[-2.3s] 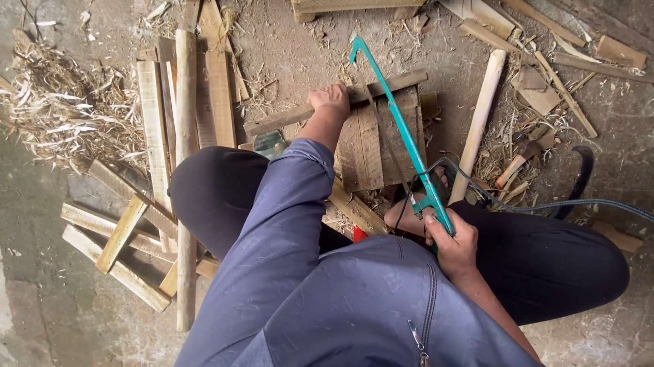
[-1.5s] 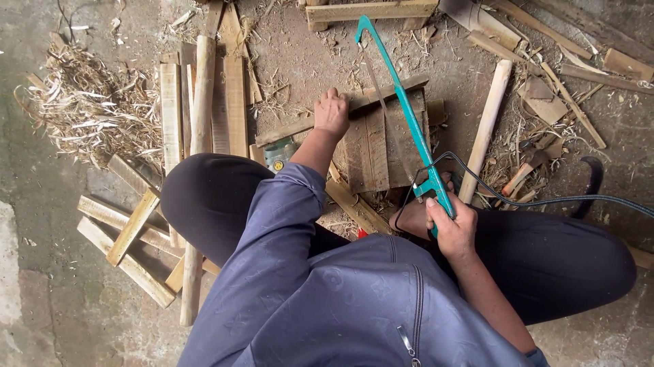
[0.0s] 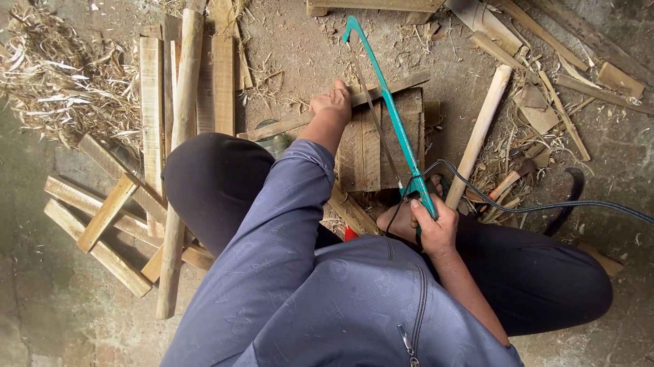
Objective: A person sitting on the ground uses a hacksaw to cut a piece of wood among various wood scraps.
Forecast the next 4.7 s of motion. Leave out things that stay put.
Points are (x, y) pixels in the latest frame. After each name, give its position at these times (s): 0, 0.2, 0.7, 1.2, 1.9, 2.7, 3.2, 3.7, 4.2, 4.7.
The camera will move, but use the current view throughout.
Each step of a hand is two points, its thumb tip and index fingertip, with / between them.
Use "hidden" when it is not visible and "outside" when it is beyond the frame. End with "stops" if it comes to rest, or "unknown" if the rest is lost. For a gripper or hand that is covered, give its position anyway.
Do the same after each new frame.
teal hacksaw: (395, 118) (398, 118) (399, 116) (393, 121) (393, 120) (377, 78) (375, 80) (373, 78) (427, 103) (411, 110)
left hand: (340, 99)/(336, 94) (340, 101)/(337, 98) (342, 99)/(338, 99) (342, 100)/(338, 99) (340, 97)/(337, 97) (340, 97)/(338, 96) (340, 99)/(336, 98) (339, 96)/(337, 96) (339, 103)/(339, 92) (338, 108)/(336, 80)
right hand: (414, 201)/(413, 219) (415, 199)/(415, 216) (417, 202)/(416, 217) (412, 204)/(411, 222) (412, 204)/(411, 224) (395, 156)/(397, 176) (391, 163)/(400, 181) (388, 158)/(387, 177) (425, 202)/(422, 224) (420, 196)/(420, 215)

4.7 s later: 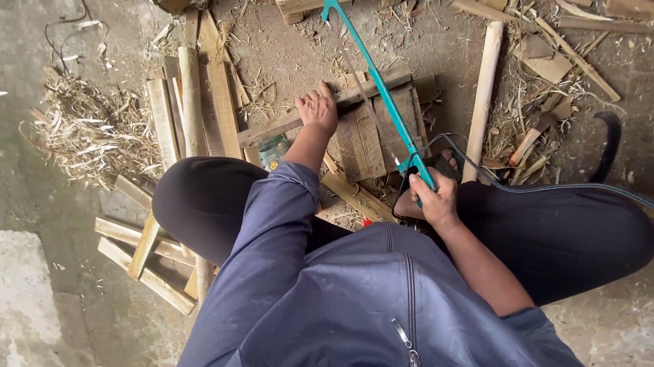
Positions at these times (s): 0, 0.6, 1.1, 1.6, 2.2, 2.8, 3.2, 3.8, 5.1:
teal hacksaw: (384, 94) (372, 105) (368, 102) (366, 99) (364, 101) (365, 101) (362, 113) (363, 110) (371, 121)
left hand: (327, 108)/(320, 82) (329, 106)/(320, 85) (329, 104)/(321, 85) (330, 104)/(318, 86) (331, 105)/(320, 88) (331, 107)/(320, 90) (334, 110)/(329, 103) stops
right hand: (411, 177)/(414, 195) (404, 181)/(408, 197) (401, 179)/(404, 197) (398, 178)/(401, 195) (398, 178)/(402, 197) (399, 177)/(404, 196) (399, 184)/(405, 200) (404, 185)/(410, 204) (413, 193)/(421, 210)

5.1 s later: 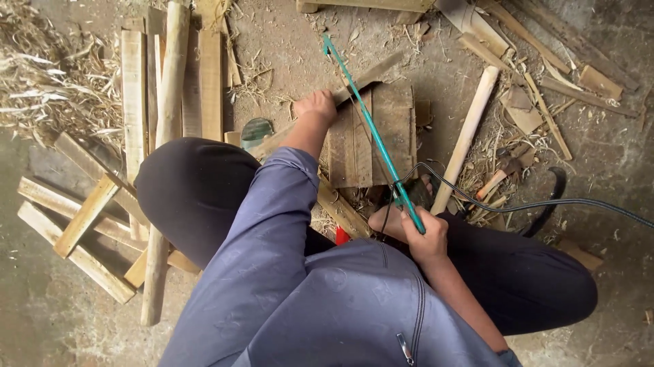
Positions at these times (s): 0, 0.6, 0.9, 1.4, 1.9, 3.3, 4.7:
teal hacksaw: (374, 133) (385, 131) (376, 128) (380, 125) (375, 119) (360, 87) (369, 112)
right hand: (404, 212)/(409, 230) (406, 219)/(407, 238) (406, 223)/(405, 238) (405, 218)/(404, 229) (397, 199)/(399, 222) (381, 163)/(383, 169) (395, 195)/(398, 209)

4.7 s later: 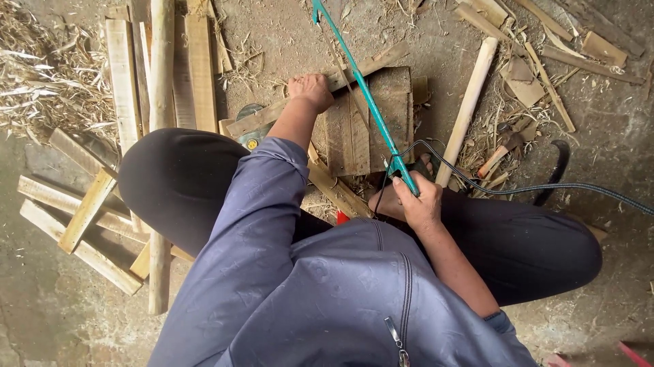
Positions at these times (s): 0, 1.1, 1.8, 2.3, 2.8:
teal hacksaw: (366, 94) (376, 102) (360, 77) (357, 76) (365, 89)
right hand: (396, 179)/(399, 194) (404, 189)/(401, 193) (386, 155)/(393, 173) (379, 152)/(386, 175) (394, 168)/(395, 168)

